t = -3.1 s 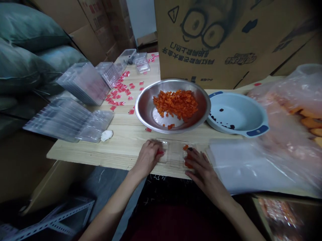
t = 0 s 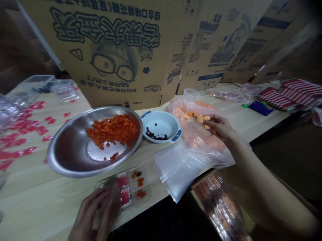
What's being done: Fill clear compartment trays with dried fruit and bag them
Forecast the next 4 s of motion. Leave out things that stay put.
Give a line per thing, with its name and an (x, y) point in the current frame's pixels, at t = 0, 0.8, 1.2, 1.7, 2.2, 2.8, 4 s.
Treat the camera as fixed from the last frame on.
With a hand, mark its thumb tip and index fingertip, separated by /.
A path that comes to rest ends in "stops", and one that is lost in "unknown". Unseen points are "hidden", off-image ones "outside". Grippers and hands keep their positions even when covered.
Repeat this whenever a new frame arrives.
dried mango slice: (206, 122) (126, 191) (112, 202) (89, 206) (90, 212) (89, 218) (89, 218)
dried mango pieces: (199, 118) (101, 195) hidden hidden hidden (90, 204) (90, 204)
left hand: (111, 203)/(112, 193) (98, 197)/(99, 193) (106, 207)/(106, 202) (91, 217)/(90, 221) (84, 223)/(86, 207) (53, 226)/(53, 204) outside
right hand: (202, 120)/(205, 120) (120, 183)/(120, 179) (110, 177)/(100, 179) (85, 216)/(88, 206) (94, 213)/(80, 211) (111, 215)/(100, 196) (128, 208)/(120, 191)

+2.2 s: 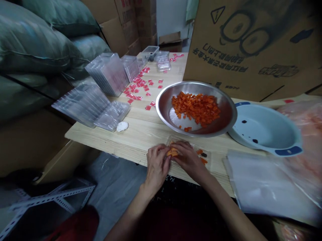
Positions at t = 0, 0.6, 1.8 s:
left hand: (168, 156)/(172, 148) (160, 145)/(162, 134) (118, 117)/(114, 116)
right hand: (173, 155)/(167, 148) (196, 166)/(189, 148) (187, 171)/(187, 155)

